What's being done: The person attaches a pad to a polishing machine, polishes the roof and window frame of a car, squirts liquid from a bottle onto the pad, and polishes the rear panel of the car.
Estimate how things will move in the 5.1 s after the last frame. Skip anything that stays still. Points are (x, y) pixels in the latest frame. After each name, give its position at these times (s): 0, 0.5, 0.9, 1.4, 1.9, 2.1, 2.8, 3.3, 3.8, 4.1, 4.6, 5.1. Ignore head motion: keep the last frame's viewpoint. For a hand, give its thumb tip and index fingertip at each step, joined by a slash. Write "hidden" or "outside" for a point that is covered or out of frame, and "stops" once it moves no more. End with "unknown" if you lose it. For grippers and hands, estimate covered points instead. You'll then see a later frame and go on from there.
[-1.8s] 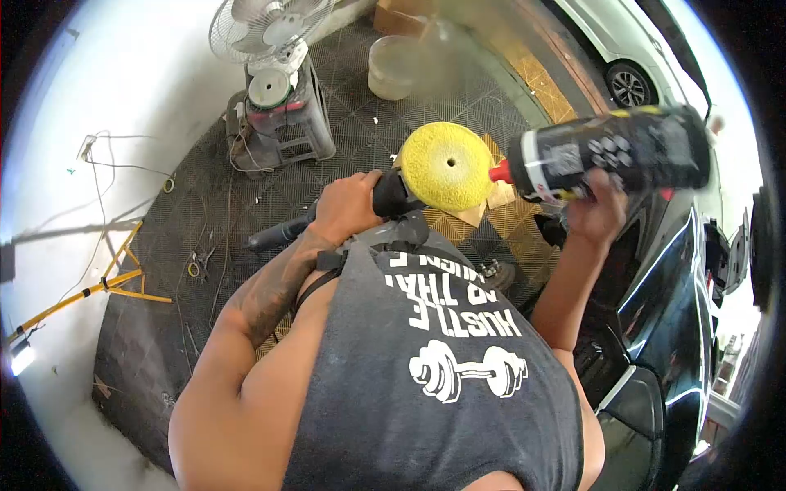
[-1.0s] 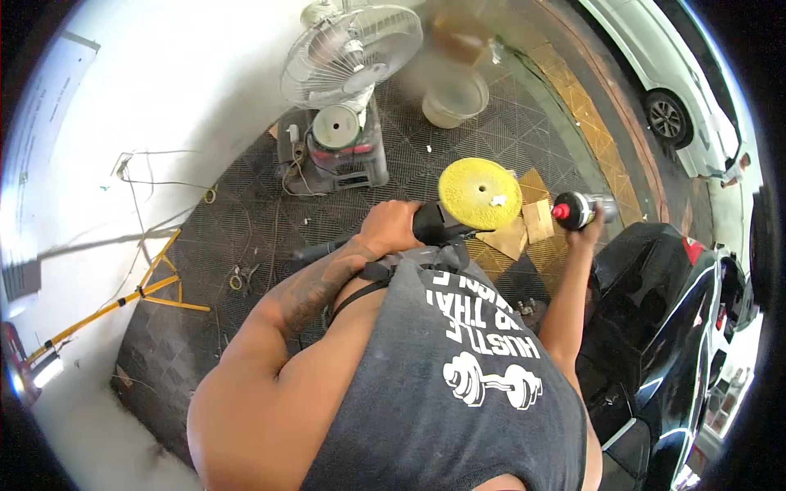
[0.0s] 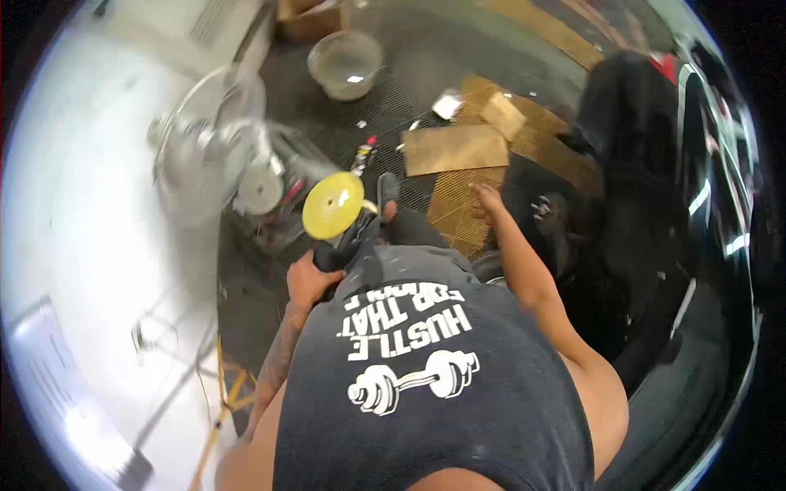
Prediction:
black polishing machine with yellow pad: (340, 239) (458, 140) (547, 104) (545, 52) (527, 5) (526, 5) (584, 16) (581, 8) (602, 20) (647, 51) (664, 113) (656, 69)
left hand: (342, 273)/(319, 258) (453, 154)/(434, 140) (546, 114)/(533, 91) (532, 40)/(534, 41) outside outside (579, 2)/(584, 7) outside/(583, 3) (597, 5)/(603, 14) (634, 27)/(640, 42) (666, 87)/(661, 110) (657, 50)/(658, 70)
right hand: (471, 183)/(481, 185) (531, 153)/(552, 131) (582, 120)/(596, 100) (679, 152)/(696, 187) (604, 29)/(622, 46) (671, 86)/(690, 118) (637, 46)/(647, 60) outside/(612, 14) (670, 81)/(693, 105) (603, 54)/(608, 74) (627, 72)/(626, 77) (624, 51)/(633, 65)

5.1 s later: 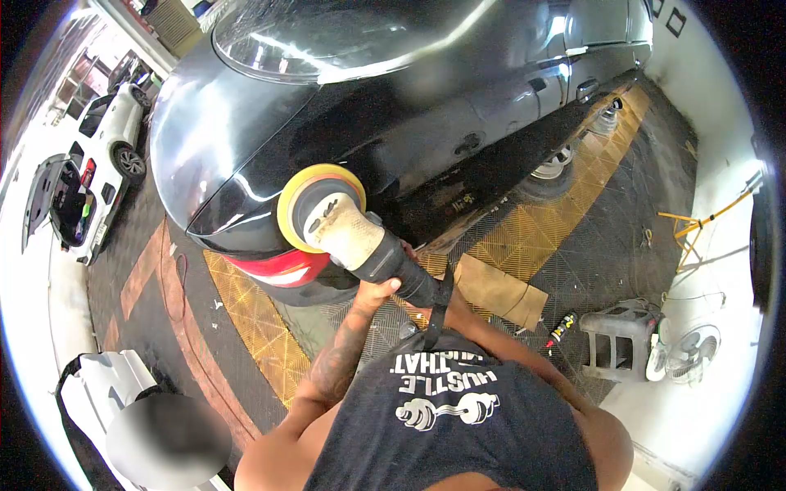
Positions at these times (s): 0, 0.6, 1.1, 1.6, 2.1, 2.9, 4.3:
black polishing machine with yellow pad: (375, 252) (556, 146) (483, 143) (262, 237) (389, 151) (395, 168) (494, 143)
left hand: (400, 283)/(406, 248) (572, 165)/(566, 155) (492, 83)/(465, 45) (190, 188)/(194, 168) (334, 60)/(340, 54) (329, 92)/(333, 79) (484, 69)/(471, 56)
right hand: (411, 303)/(408, 276) (520, 221)/(524, 216) (489, 246)/(494, 236) (359, 320)/(374, 297) (452, 266)/(465, 257) (455, 266)/(468, 249) (523, 219)/(521, 209)

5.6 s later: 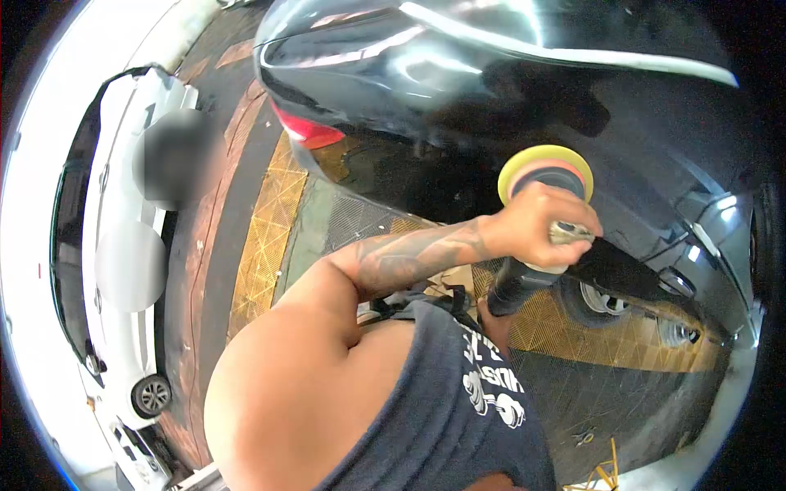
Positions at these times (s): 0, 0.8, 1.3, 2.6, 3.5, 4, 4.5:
black polishing machine with yellow pad: (531, 264) (268, 150) (244, 120) (557, 273) (358, 204) (414, 237) (546, 288)
left hand: (581, 248)/(592, 234) (227, 122)/(237, 108) (221, 89)/(229, 74) (624, 256)/(635, 243) (306, 184)/(313, 157) (375, 215)/(388, 194) (572, 296)/(580, 297)
right hand: (477, 302)/(498, 291) (307, 224)/(322, 208) (266, 181)/(282, 164) (494, 304)/(503, 293) (400, 246)/(404, 227) (431, 259)/(458, 250) (518, 289)/(523, 288)

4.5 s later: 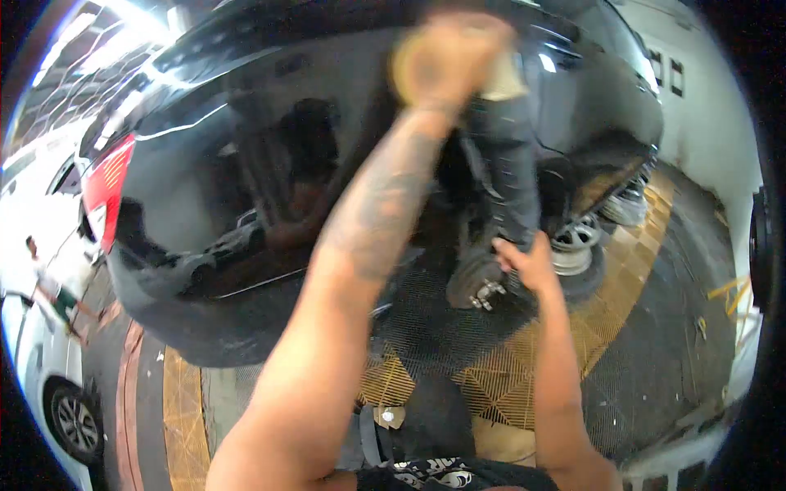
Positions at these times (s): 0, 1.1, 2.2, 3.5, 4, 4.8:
black polishing machine with yellow pad: (501, 135) (188, 266) (284, 312) (552, 197) (403, 195) (123, 251)
left hand: (499, 44)/(500, 29) (112, 192)/(126, 164) (214, 246)/(229, 229) (583, 130)/(580, 125) (393, 90)/(397, 81) (52, 211)/(66, 181)
right hand: (497, 241)/(501, 242) (273, 350)/(283, 331) (329, 392)/(338, 383) (508, 287)/(509, 285) (411, 316)/(420, 299) (216, 316)/(229, 293)

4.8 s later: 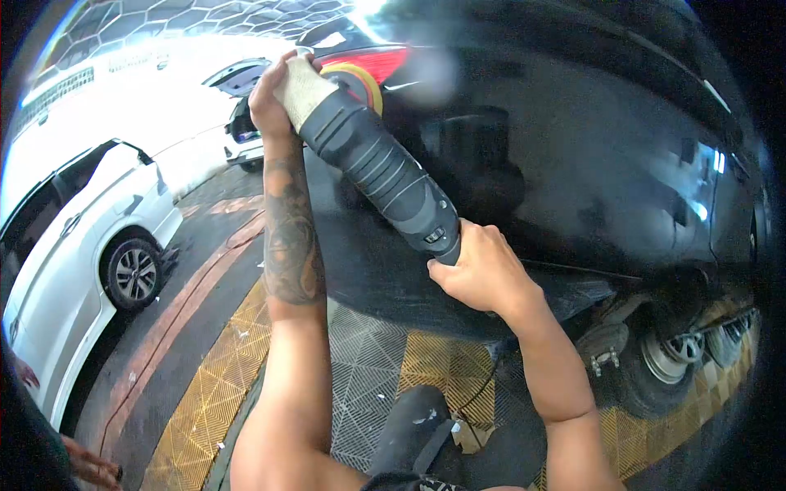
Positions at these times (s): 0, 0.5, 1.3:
black polishing machine with yellow pad: (362, 147) (624, 118) (510, 71)
left hand: (272, 66)/(300, 49) (588, 6)/outside outside
right hand: (439, 261)/(455, 247) (611, 267)/(623, 243) (503, 259)/(511, 244)

